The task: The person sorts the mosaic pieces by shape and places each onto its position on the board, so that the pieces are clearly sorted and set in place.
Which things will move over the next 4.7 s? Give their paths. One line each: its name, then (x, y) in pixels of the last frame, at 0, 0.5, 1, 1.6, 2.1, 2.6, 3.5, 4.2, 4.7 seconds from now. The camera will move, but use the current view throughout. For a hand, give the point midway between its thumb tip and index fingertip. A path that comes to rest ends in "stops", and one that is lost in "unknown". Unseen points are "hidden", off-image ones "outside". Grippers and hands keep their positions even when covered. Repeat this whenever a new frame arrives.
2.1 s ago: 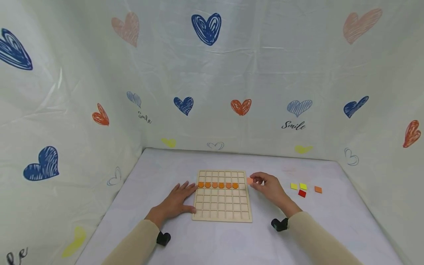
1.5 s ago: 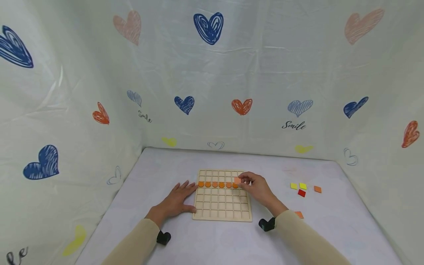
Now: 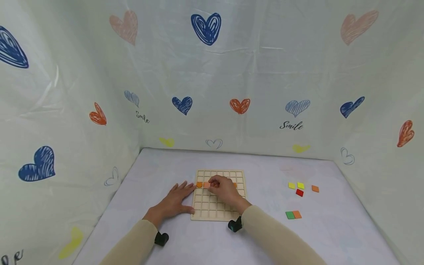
orange square tile: (207, 185) (200, 188) (199, 190) stops
right hand: (206, 188) (198, 190) (197, 192) (197, 193) (198, 190) (211, 189) (271, 197) (292, 217) (287, 215)

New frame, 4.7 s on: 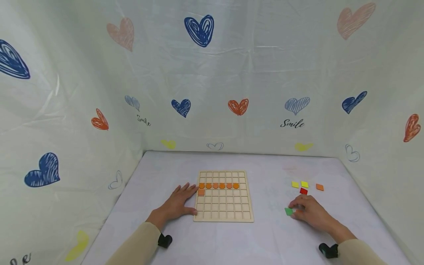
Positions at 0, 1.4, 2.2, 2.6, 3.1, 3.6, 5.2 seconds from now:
green square tile: (290, 211) (262, 179) (246, 176) (237, 178) (231, 179) (224, 183) (208, 191)
right hand: (290, 215) (263, 181) (246, 179) (237, 181) (231, 182) (223, 185) (206, 194)

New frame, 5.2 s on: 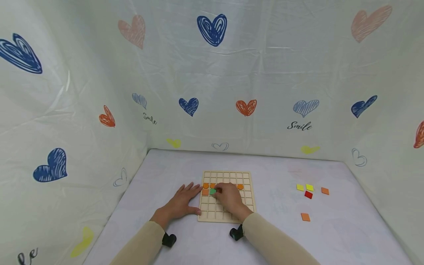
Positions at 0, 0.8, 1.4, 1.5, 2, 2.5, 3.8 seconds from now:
right hand: (211, 194) (211, 194) (212, 193) (212, 193) (216, 189) (230, 188) (305, 211)

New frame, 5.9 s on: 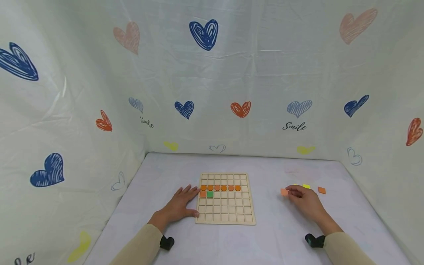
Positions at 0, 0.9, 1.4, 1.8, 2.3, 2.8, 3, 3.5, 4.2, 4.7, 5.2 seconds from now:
orange square tile: (284, 192) (260, 183) (245, 182) (236, 181) (230, 183) (224, 188) (222, 188) (218, 191) (217, 194) stops
right hand: (287, 195) (261, 185) (246, 183) (236, 183) (230, 186) (224, 190) (222, 191) (218, 194) (215, 196) stops

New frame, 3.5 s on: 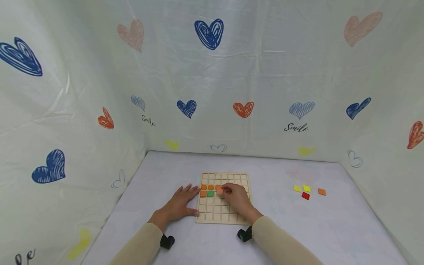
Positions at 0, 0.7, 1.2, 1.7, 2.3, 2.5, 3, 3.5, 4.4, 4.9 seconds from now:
right hand: (219, 194) (216, 196) (216, 197) (216, 196) (224, 189) (231, 185) (253, 181) (279, 182) (299, 190) (292, 189)

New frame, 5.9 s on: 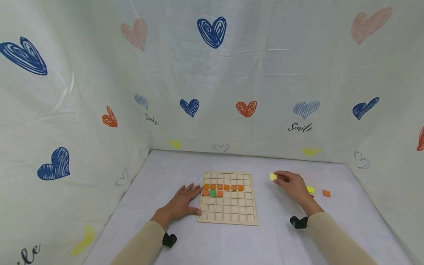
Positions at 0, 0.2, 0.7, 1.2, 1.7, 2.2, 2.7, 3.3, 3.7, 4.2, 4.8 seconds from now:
yellow square tile: (273, 177) (269, 176) (261, 175) (255, 175) (250, 176) (243, 179) (238, 182) (233, 186) (231, 188) (228, 189) (226, 193)
right hand: (274, 179) (270, 178) (262, 177) (256, 177) (250, 178) (243, 181) (238, 185) (233, 189) (231, 190) (228, 193) (226, 196)

